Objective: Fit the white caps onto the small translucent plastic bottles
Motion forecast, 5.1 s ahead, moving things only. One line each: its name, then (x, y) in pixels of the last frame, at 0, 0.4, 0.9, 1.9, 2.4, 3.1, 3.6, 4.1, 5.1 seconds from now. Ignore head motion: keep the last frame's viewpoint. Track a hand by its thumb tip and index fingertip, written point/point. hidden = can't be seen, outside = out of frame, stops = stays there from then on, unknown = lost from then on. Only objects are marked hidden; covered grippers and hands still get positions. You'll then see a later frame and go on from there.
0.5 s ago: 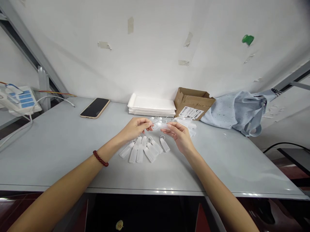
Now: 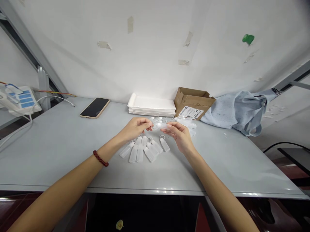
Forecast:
small translucent bottle with white cap and ring: (160, 127) (160, 127) (160, 128) (160, 128) (160, 128) (160, 130) (161, 128) (158, 130) (149, 146)
left hand: (153, 123)/(153, 128) (153, 125)/(153, 130) (153, 126)/(153, 131) (153, 123)/(152, 129) (154, 125)/(152, 131) (153, 126)/(152, 131) (154, 123)/(152, 130) (154, 122)/(151, 130) (153, 129)/(150, 137)
right hand: (169, 125)/(168, 125) (168, 126)/(167, 125) (166, 127)/(166, 126) (168, 126)/(167, 125) (167, 128)/(166, 126) (165, 130)/(165, 128) (167, 128)/(166, 127) (162, 131)/(162, 131) (157, 138)/(157, 142)

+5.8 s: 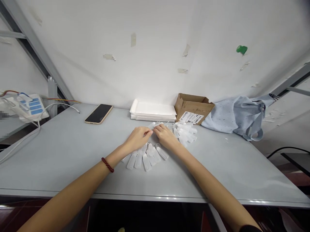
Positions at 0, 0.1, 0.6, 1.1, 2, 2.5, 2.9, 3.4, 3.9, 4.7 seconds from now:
small translucent bottle with white cap and ring: (159, 127) (159, 127) (165, 124) (163, 127) (162, 128) (162, 128) (162, 128) (161, 128) stops
left hand: (153, 131)/(151, 138) (153, 132)/(152, 138) (151, 130)/(153, 131) (156, 133)/(156, 132) (152, 129)/(152, 130) (153, 130)/(153, 130) (153, 130)/(153, 131) (153, 130)/(153, 132) (153, 131)/(154, 133) (152, 133)/(155, 135)
right hand: (158, 133)/(154, 133) (157, 134)/(154, 135) (169, 125)/(168, 121) (168, 123)/(168, 124) (171, 121)/(171, 125) (168, 123)/(169, 125) (168, 124)/(169, 125) (168, 124)/(168, 125) (166, 125)/(167, 126) (166, 126)/(166, 128)

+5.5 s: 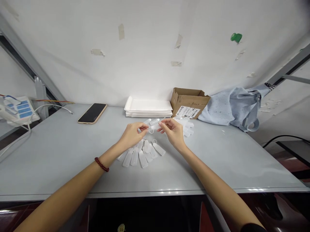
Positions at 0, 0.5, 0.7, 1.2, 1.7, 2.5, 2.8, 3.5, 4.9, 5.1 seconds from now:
small translucent bottle with white cap and ring: (156, 126) (157, 126) (157, 126) (156, 126) (156, 125) (155, 125) (156, 126) (156, 127) (143, 141) (144, 146)
left hand: (148, 130)/(150, 129) (147, 129)/(149, 130) (147, 129)/(149, 130) (148, 129)/(148, 133) (148, 127)/(149, 133) (148, 126)/(148, 132) (148, 128)/(148, 133) (147, 128)/(149, 134) (147, 131)/(145, 134) (147, 135)/(146, 137)
right hand: (160, 123)/(162, 123) (160, 122)/(162, 123) (160, 122)/(162, 123) (161, 121)/(163, 123) (161, 121)/(163, 122) (160, 123)/(161, 122) (160, 124)/(161, 123) (159, 125)/(160, 124) (154, 131)/(152, 125) (154, 130)/(151, 123)

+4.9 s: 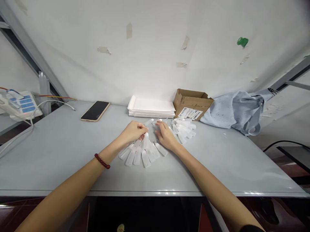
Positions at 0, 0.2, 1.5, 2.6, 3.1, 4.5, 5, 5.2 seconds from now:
small translucent bottle with white cap and ring: (156, 124) (155, 125) (162, 126) (161, 127) (161, 127) (160, 128) stops
left hand: (150, 131)/(148, 134) (150, 135)/(149, 137) (147, 128)/(148, 128) (149, 124)/(149, 129) (151, 125)/(151, 129) (153, 129)/(153, 133) stops
right hand: (156, 131)/(154, 125) (156, 130)/(153, 123) (162, 123)/(162, 121) (161, 125)/(161, 124) (161, 125)/(160, 124) (160, 127)/(160, 128) stops

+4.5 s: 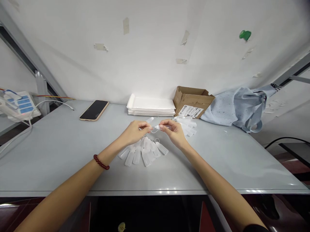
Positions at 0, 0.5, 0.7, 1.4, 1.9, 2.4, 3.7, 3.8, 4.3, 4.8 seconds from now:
small translucent bottle with white cap and ring: (160, 127) (160, 128) (160, 129) (159, 129) (160, 128) (160, 127) (159, 129) (159, 129) (156, 139) (157, 140)
left hand: (153, 127)/(153, 132) (153, 129)/(153, 134) (153, 129)/(154, 135) (153, 129)/(154, 134) (153, 128)/(153, 134) (152, 126)/(151, 130) (152, 127)/(151, 132) (152, 127)/(151, 132) (154, 126)/(154, 132) (146, 127)/(148, 126)
right hand: (160, 126)/(160, 126) (160, 127)/(160, 128) (159, 127)/(159, 128) (158, 127)/(159, 128) (158, 127)/(158, 128) (159, 125)/(159, 126) (158, 126)/(157, 128) (158, 127)/(156, 128) (154, 134)/(153, 132) (154, 135)/(154, 135)

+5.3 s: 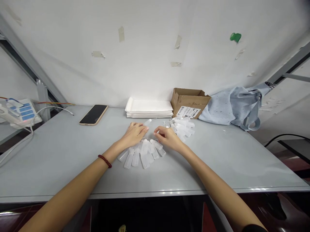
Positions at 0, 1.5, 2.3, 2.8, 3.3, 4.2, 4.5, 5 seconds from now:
small translucent bottle with white cap and ring: (147, 123) (155, 125) (160, 131) stops
left hand: (147, 128)/(148, 131) (152, 130)/(149, 126) (147, 119)/(150, 122) (150, 124)/(150, 123) (150, 125)/(151, 124) (152, 128)/(153, 129) stops
right hand: (155, 134)/(154, 136) (157, 126)/(157, 128) (160, 129)/(154, 134) (160, 130)/(154, 135) (160, 130)/(153, 135) (160, 131)/(156, 137) stops

